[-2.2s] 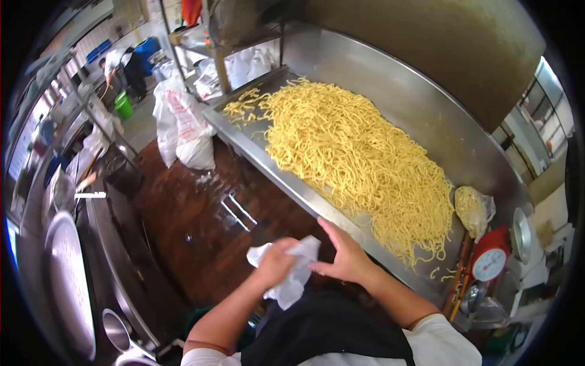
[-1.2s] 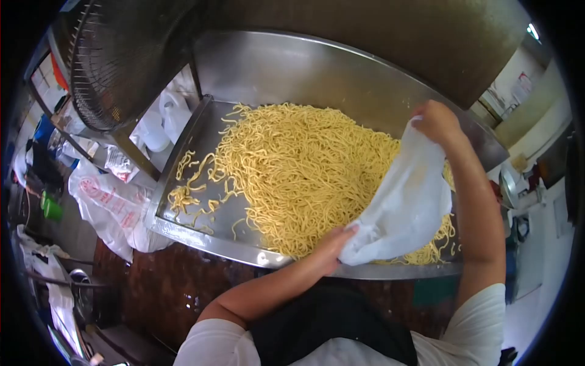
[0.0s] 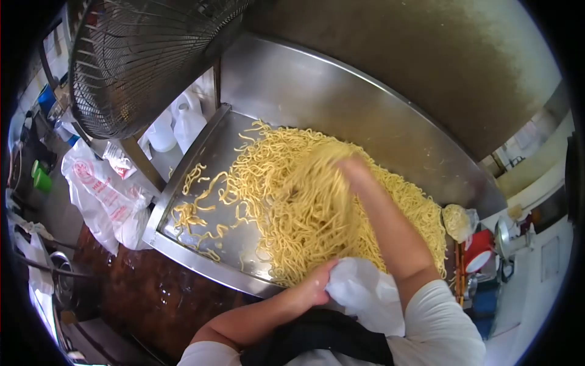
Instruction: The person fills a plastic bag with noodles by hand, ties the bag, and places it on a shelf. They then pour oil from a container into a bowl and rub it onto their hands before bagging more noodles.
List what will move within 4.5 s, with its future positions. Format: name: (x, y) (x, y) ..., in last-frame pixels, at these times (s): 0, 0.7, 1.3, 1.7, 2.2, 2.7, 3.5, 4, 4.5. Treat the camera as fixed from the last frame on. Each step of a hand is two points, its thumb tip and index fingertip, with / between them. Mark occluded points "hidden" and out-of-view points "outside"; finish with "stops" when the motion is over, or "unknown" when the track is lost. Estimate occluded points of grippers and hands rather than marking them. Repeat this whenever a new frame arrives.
white plastic bag: (366, 293) (320, 273) (318, 282) (321, 266) (316, 286) (309, 286) (325, 281) (291, 276) (289, 272)
large pile of yellow noodles: (334, 206) (346, 205) (324, 210) (352, 215) (340, 217) (337, 226) (361, 225) (355, 232) (366, 227)
bunch of yellow noodles: (315, 201) (326, 224) (312, 238) (320, 205) (321, 237) (310, 245) (323, 240) (306, 254) (329, 232)
left hand: (340, 256)/(355, 263) (284, 203)/(289, 204) (267, 229)/(278, 230) (277, 191)/(287, 194) (280, 234)/(282, 231) (258, 232)/(270, 233) (325, 186)/(331, 191) (259, 229)/(262, 214) (306, 268)/(297, 248)
right hand: (331, 163)/(333, 155) (318, 273)/(307, 268) (310, 163)/(311, 143) (314, 235)/(310, 229) (300, 201)/(288, 187) (292, 197)/(293, 191) (311, 262)/(304, 253) (331, 272)/(323, 261) (331, 209)/(333, 199)

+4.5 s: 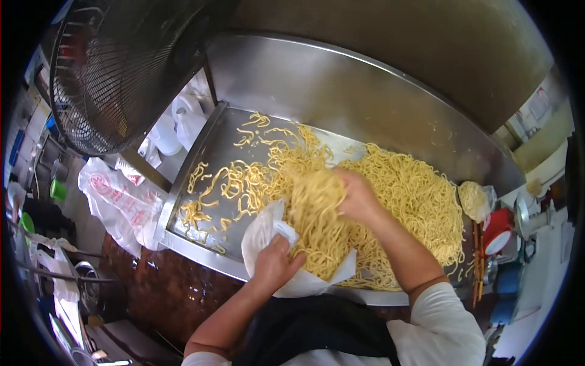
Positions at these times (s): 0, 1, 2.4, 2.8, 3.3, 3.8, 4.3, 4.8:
white plastic bag: (285, 261) (297, 271) (297, 231) (301, 244) (312, 266) (290, 272) (304, 265) (334, 267)
large pile of yellow noodles: (375, 210) (373, 212) (380, 211) (380, 211) (389, 215) (374, 213) (382, 210) (417, 211)
bunch of yellow noodles: (318, 220) (330, 209) (320, 256) (332, 240) (322, 229) (296, 236) (300, 241) (341, 230)
left hand: (302, 257)/(292, 236) (280, 242)/(278, 236) (344, 240)/(351, 204) (349, 218)/(340, 209) (278, 246)/(289, 211) (255, 243)/(262, 221) (282, 253)/(285, 225) (354, 218)/(344, 190)
right hand: (317, 195)/(321, 184) (368, 133)/(371, 111) (261, 274)/(252, 258) (372, 256)/(370, 239) (392, 194)/(394, 190) (338, 227)/(331, 188) (331, 247)/(329, 233) (268, 234)/(260, 227)

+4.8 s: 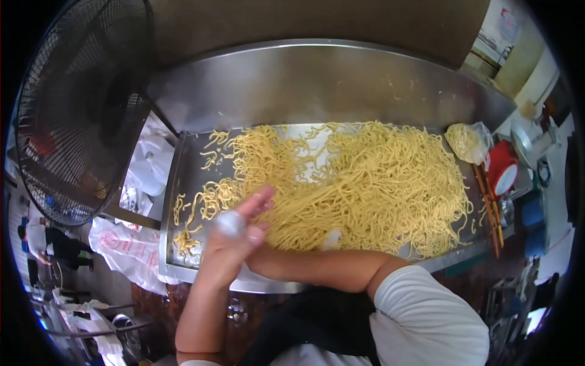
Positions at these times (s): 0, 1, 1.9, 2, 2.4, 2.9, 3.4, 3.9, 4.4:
white plastic bag: (261, 274) (289, 262) (269, 270) (268, 271) (264, 270) (271, 269) (246, 269) (246, 230) (246, 235)
large pile of yellow noodles: (352, 192) (352, 192) (341, 201) (337, 201) (354, 192) stops
bunch of yellow noodles: (288, 229) (281, 224) (264, 242) (261, 244) (259, 249) (266, 245) (255, 244) (282, 247) (286, 229)
left hand: (259, 225)/(263, 193) (248, 238)/(245, 203) (231, 258)/(225, 246) (230, 263)/(222, 253) (236, 267)/(230, 253) (229, 242)/(234, 228) (211, 198)/(210, 183) (284, 208)/(282, 197) (262, 247)/(270, 231)
right hand: (231, 247)/(224, 242) (300, 186)/(303, 174) (414, 139)/(411, 126) (395, 150)/(390, 134) (241, 213)/(249, 206) (295, 236)/(290, 222) (232, 256)/(222, 235) (297, 244)/(286, 231) (324, 123)/(317, 124)

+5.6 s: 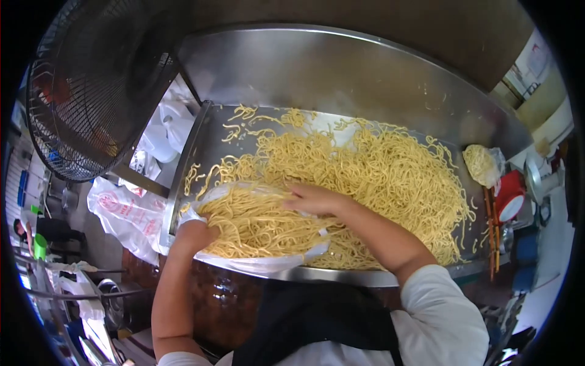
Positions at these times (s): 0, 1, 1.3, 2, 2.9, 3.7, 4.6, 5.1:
white plastic bag: (258, 233) (258, 242) (262, 229) (266, 235) (261, 228) (238, 237) (255, 230) (267, 227)
bunch of yellow noodles: (261, 224) (254, 213) (264, 220) (277, 220) (263, 218) (234, 226) (276, 240) (282, 234)
left hand: (216, 228)/(208, 218) (242, 200)/(246, 186) (214, 227)/(212, 209) (265, 204)/(269, 192) (213, 222)/(209, 203) (160, 209)/(177, 203) (309, 230)/(314, 197) (276, 221)/(260, 232)
right hand: (285, 207)/(293, 201) (272, 233)/(267, 198) (321, 209)/(320, 203) (275, 155)/(266, 167) (414, 156)/(421, 167) (259, 193)/(274, 193) (308, 216)/(315, 212) (368, 191)/(391, 209)

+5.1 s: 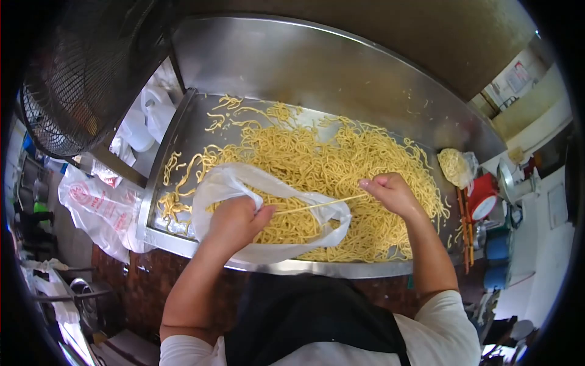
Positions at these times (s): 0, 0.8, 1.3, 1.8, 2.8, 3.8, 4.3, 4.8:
white plastic bag: (263, 215) (267, 216) (260, 226) (274, 230) (514, 224) (512, 175) (517, 177) (517, 177)
large pile of yellow noodles: (347, 178) (347, 178) (347, 178) (347, 178) (347, 178) (347, 178) (338, 189) (321, 187)
bunch of yellow noodles: (279, 221) (273, 219) (254, 225) (261, 226) (507, 232) (511, 182) stops
left hand: (273, 208)/(254, 220) (270, 228)/(278, 219) (254, 236)/(259, 242) (266, 227)/(264, 227) (565, 174)/(558, 173) (553, 159)/(545, 154) (432, 222)/(420, 209) (309, 193)/(301, 186)
right hand: (362, 180)/(382, 198) (340, 193)/(335, 194) (535, 312)/(499, 351) unknown

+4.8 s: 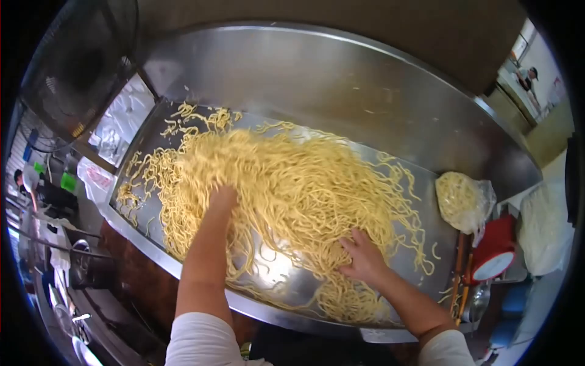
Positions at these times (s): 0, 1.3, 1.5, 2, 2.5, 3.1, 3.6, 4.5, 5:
large pile of yellow noodles: (279, 201) (249, 192) (240, 194) (146, 194) (243, 194) (270, 204) (325, 229) (276, 215) (276, 215)
small clump of noodle strands: hidden (386, 153) (439, 152) (199, 196) hidden hidden hidden hidden hidden
small handful of noodles: hidden hidden hidden hidden hidden hidden hidden (407, 287) (415, 300)
left hand: (236, 205)/(231, 196) (259, 204)/(254, 183) (279, 238)/(278, 213) (221, 202)/(223, 185) (144, 175)/(135, 154) (220, 202)/(214, 203) (363, 201)/(349, 203) (414, 291)/(400, 290) (401, 275)/(404, 261)
right hand: (339, 265)/(337, 238) (395, 142)/(394, 139) (471, 125)/(455, 141) (178, 216)/(178, 183) (273, 271)/(281, 248) (356, 305)/(362, 288) (434, 300)/(432, 285) (413, 276)/(406, 270) (422, 281)/(416, 281)

